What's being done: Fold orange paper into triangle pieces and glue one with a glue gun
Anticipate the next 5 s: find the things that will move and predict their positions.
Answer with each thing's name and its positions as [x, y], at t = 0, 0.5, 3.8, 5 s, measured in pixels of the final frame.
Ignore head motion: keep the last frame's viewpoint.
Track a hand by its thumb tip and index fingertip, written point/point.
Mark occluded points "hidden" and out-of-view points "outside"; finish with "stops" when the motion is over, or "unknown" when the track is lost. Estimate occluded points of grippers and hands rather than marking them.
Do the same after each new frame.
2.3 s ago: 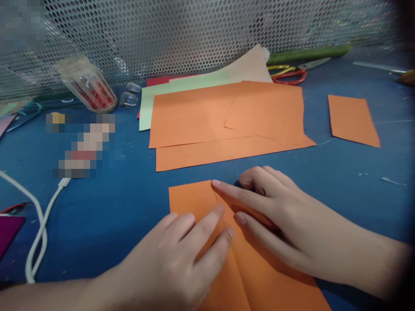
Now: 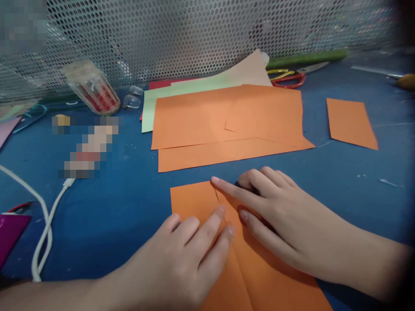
creased orange paper sheet: [240, 257] [240, 257] [232, 190] [226, 181]
left hand: [208, 253]/[231, 228] [204, 250]/[227, 230] [204, 219]/[208, 225] [185, 236]/[219, 232]
right hand: [243, 206]/[211, 183] [244, 205]/[212, 186] [300, 220]/[268, 189] [243, 191]/[251, 203]

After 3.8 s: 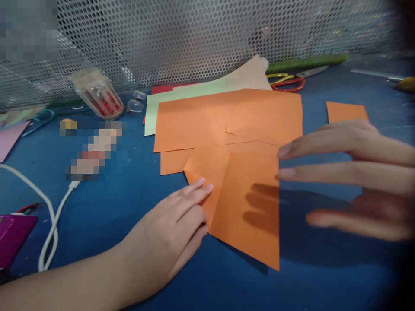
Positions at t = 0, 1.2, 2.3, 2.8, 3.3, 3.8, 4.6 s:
creased orange paper sheet: [230, 192] [225, 183] stops
left hand: [203, 220]/[208, 226] [186, 236]/[218, 233] [213, 255]/[221, 234] [207, 247]/[221, 234] [198, 239]/[225, 235] [207, 246]/[223, 240] [234, 301]/[231, 223]
right hand: [294, 220]/[265, 191] [241, 193]/[249, 205] [242, 188]/[249, 199] [247, 187]/[226, 194] [245, 187]/[224, 194] [246, 186]/[227, 192] [241, 188]/[232, 195]

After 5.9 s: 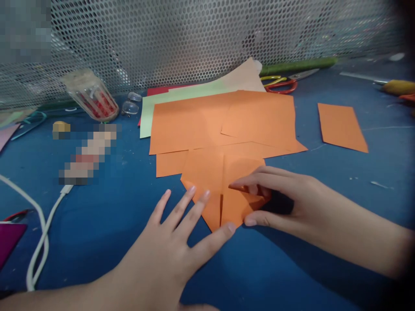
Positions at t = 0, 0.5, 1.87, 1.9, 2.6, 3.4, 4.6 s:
creased orange paper sheet: [224, 182] [221, 188] [215, 184] stops
left hand: outside/[230, 218] [231, 285]/[213, 211] [219, 266]/[236, 236] [220, 266]/[235, 236] [224, 266]/[234, 234] [223, 265]/[231, 237] [225, 268]/[230, 243]
right hand: [234, 209]/[231, 194] [265, 195]/[252, 214] [248, 199]/[250, 202] [249, 199]/[249, 204] [247, 197]/[242, 204] [248, 197]/[245, 202] [253, 193]/[250, 203]

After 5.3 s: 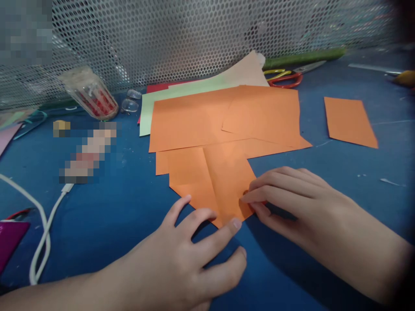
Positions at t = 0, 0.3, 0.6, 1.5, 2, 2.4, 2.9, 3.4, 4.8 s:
creased orange paper sheet: [215, 181] [215, 182] [215, 182] [216, 183] [216, 183] [223, 181] [250, 188] [246, 243] [236, 260]
left hand: [222, 277]/[242, 256] [223, 278]/[240, 254] [221, 279]/[240, 256] [206, 244]/[230, 236] [215, 258]/[230, 238] [204, 251]/[226, 242] [203, 251]/[233, 229] [223, 270]/[212, 214] [205, 235]/[214, 224]
right hand: [255, 197]/[247, 207] [278, 232]/[236, 212] [281, 252]/[239, 216] [278, 259]/[228, 223] [304, 253]/[253, 206] unknown

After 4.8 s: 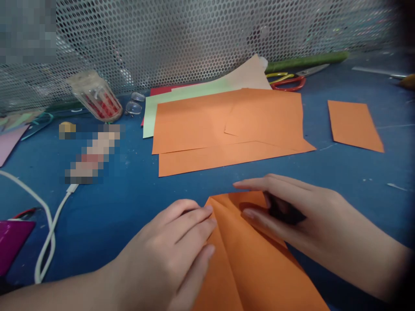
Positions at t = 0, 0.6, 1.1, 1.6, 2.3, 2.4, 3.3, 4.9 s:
left hand: [210, 237]/[219, 227] [198, 235]/[215, 210] [204, 231]/[214, 217] [201, 233]/[214, 214] [207, 236]/[217, 209] [207, 235]/[218, 208] [210, 232]/[221, 205] [198, 220]/[219, 198]
right hand: [249, 202]/[232, 193] [251, 206]/[220, 199] [257, 214]/[220, 216] [261, 213]/[220, 210] [260, 214]/[220, 208] [261, 214]/[221, 209] [279, 224]/[231, 212] [278, 211]/[236, 207]

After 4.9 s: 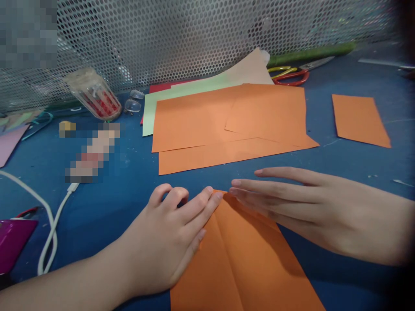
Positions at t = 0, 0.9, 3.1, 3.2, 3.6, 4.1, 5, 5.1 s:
creased orange paper sheet: [237, 257] [237, 264] [235, 193] [233, 189] [230, 188] [228, 194] [228, 215] [228, 215]
left hand: [197, 218]/[219, 196] [194, 219]/[218, 198] [202, 221]/[199, 226] [203, 226]/[203, 225] [206, 238]/[218, 226] [209, 236]/[209, 205] [228, 299]/[239, 301] [236, 302]/[253, 299]
right hand: [279, 209]/[236, 205] [276, 201]/[263, 212] unknown

